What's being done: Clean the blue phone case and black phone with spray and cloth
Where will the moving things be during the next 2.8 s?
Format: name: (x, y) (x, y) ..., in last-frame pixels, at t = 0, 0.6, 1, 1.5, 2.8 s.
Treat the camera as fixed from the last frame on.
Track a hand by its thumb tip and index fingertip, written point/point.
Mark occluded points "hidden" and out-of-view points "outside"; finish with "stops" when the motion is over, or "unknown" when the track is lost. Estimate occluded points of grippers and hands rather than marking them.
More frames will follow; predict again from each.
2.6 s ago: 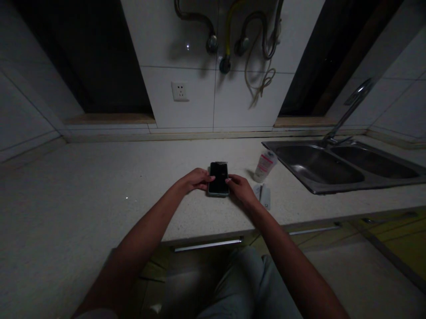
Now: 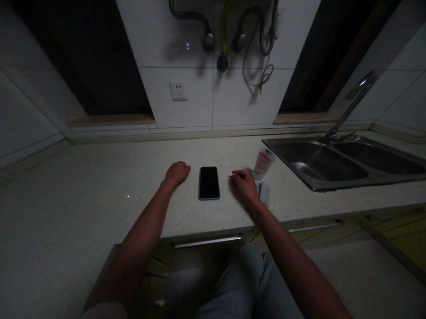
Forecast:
left hand: (189, 167)/(188, 173) (202, 168)/(197, 172) (209, 170)/(201, 168) (212, 168)/(216, 169) (196, 161)/(214, 165)
right hand: (233, 174)/(231, 173) (229, 177)/(227, 172) (218, 182)/(218, 174) (220, 179)/(219, 168) (225, 175)/(223, 176)

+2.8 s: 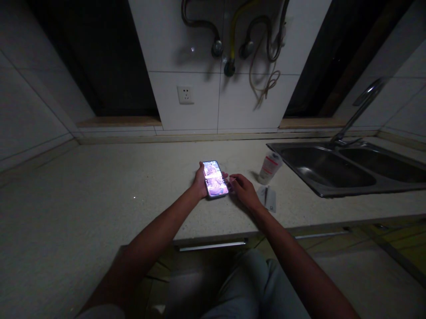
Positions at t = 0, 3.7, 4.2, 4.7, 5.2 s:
blue phone case: (215, 180) (223, 177) (227, 172) (220, 169) (213, 170)
right hand: (231, 179)/(228, 179) (227, 181)/(225, 189) (227, 182)/(226, 188) (222, 182)/(219, 179) (224, 182)/(224, 180)

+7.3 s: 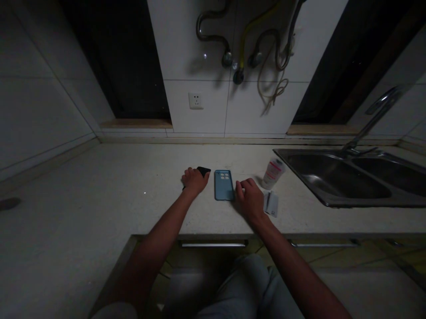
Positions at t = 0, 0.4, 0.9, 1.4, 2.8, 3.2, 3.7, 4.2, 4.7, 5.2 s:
clear cleaner bottle with pink label: (273, 173) (273, 173) (273, 173) (255, 165) (253, 172) (273, 163) (266, 165) (268, 164) (253, 173) (253, 174)
small pale grey cloth: (271, 204) (271, 204) (271, 204) (271, 204) (271, 204) (271, 204) (269, 206) (233, 181) (232, 188) (232, 187)
left hand: (208, 173)/(196, 173) (207, 173)/(198, 168) (228, 180)/(230, 173) (235, 179)/(231, 166) (240, 178)/(243, 173) (244, 183)/(245, 176) (266, 209)/(263, 207) (234, 169)/(239, 174) (235, 179)/(240, 177) (234, 177)/(240, 176)
right hand: (238, 183)/(238, 189) (273, 185)/(271, 189) (289, 175)/(290, 175) (254, 168)/(253, 170) (261, 167)/(255, 168) (285, 160)/(279, 159) (277, 159)/(271, 160) (272, 162)/(269, 161) (251, 173)/(254, 169) (250, 175)/(254, 171)

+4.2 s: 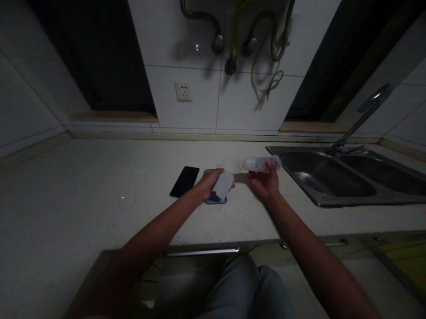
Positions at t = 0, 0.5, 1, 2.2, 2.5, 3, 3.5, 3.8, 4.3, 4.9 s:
clear cleaner bottle with pink label: (262, 164) (246, 174) (245, 176) (255, 171) (251, 173) (251, 180) (254, 174) (259, 171) (256, 171) (251, 167)
small pale grey cloth: (224, 184) (222, 191) (223, 191) (220, 184) (222, 188) (225, 193) (226, 191) (219, 181) stops
left hand: (225, 170)/(231, 176) (226, 180)/(232, 178) (225, 178)/(231, 177) (225, 169)/(230, 180) (229, 174)/(229, 184) (234, 174)/(228, 188) (234, 171)/(231, 188) (221, 164)/(224, 175) (220, 170)/(220, 169) (218, 170)/(221, 168)
right hand: (266, 162)/(262, 161) (243, 175)/(246, 169) (242, 176)/(247, 172) (264, 164)/(262, 164) (251, 170)/(255, 170) (241, 182)/(242, 175) (245, 175)/(246, 173) (253, 168)/(256, 173) (250, 169)/(255, 167) (267, 167)/(264, 164)

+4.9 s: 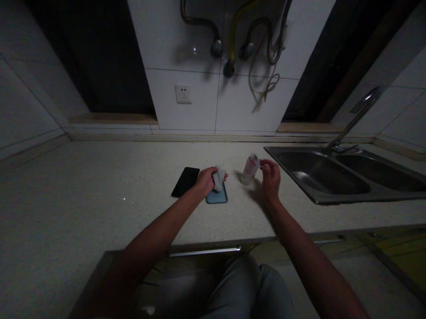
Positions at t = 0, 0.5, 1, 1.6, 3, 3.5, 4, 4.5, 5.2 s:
small pale grey cloth: (219, 179) (216, 178) (219, 176) (220, 175) (221, 175) (221, 175) (222, 175) (224, 177) (232, 178)
left hand: (218, 170)/(221, 168) (216, 168)/(216, 169) (218, 168)/(218, 171) (219, 168)/(219, 171) (220, 169)/(220, 171) (220, 169)/(220, 171) (220, 168)/(220, 171) (225, 167)/(225, 170) (210, 175)/(207, 173)
right hand: (266, 166)/(264, 164) (245, 179)/(244, 179) (234, 176)/(233, 179) (236, 176)/(232, 180) (236, 177)/(235, 182) (236, 179)/(236, 184) (234, 181)/(233, 184) (225, 178)/(226, 174) (236, 172)/(236, 174)

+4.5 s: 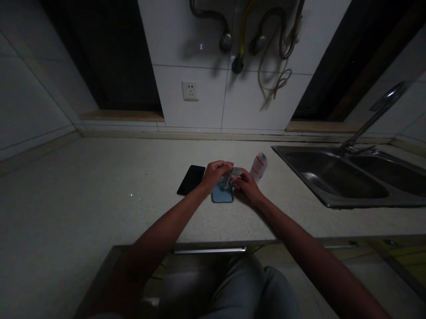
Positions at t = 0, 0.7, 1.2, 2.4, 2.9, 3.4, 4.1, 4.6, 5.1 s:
blue phone case: (222, 189) (222, 189) (222, 184) (222, 180) (223, 186) (226, 192) (223, 184) (222, 187) (221, 180)
small pale grey cloth: (231, 175) (239, 177) (236, 179) (238, 178) (238, 173) (226, 171) (229, 190) (228, 172) (222, 178)
left hand: (232, 166)/(232, 169) (216, 173)/(213, 171) (214, 175)/(214, 170) (213, 162)/(225, 164) (216, 163)/(230, 169) (219, 164)/(234, 169) (211, 163)/(228, 169) (217, 164)/(228, 169) (213, 164)/(228, 169)
right hand: (232, 177)/(233, 173) (243, 171)/(243, 173) (240, 174)/(240, 178) (245, 171)/(245, 177) (247, 171)/(241, 174) (222, 188)/(214, 178) (229, 205)/(223, 196) (223, 176)/(222, 172) (215, 187)/(209, 181)

